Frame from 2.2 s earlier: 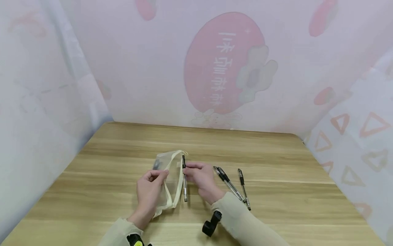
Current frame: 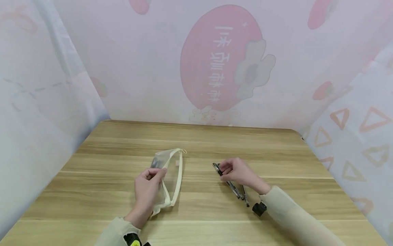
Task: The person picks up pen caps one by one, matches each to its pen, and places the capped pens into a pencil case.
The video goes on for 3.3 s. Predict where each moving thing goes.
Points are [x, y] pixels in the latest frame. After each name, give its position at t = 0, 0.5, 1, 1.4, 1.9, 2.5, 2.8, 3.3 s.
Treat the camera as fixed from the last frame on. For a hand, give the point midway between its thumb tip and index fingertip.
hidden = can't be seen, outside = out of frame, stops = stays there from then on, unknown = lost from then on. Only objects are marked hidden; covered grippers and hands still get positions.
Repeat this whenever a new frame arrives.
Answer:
black capped gel pen: [227, 180] [221, 182] [218, 183] [216, 184] [216, 182] [214, 177] [210, 177] [200, 177]
right hand: [215, 173] [210, 178] [207, 181] [204, 182] [205, 181] [203, 175] [199, 176] [190, 174]

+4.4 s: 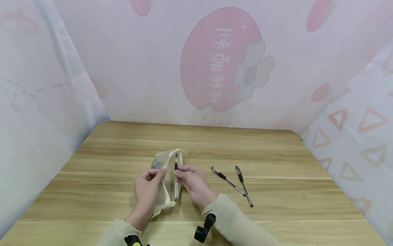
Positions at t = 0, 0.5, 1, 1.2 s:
right hand: [170, 169] [166, 170] [163, 172] [163, 173]

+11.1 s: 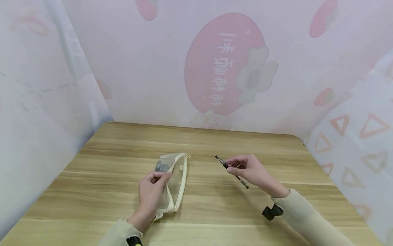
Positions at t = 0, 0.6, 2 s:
black capped gel pen: [232, 172] [212, 175] [172, 179]
right hand: [220, 166] [203, 167] [173, 173]

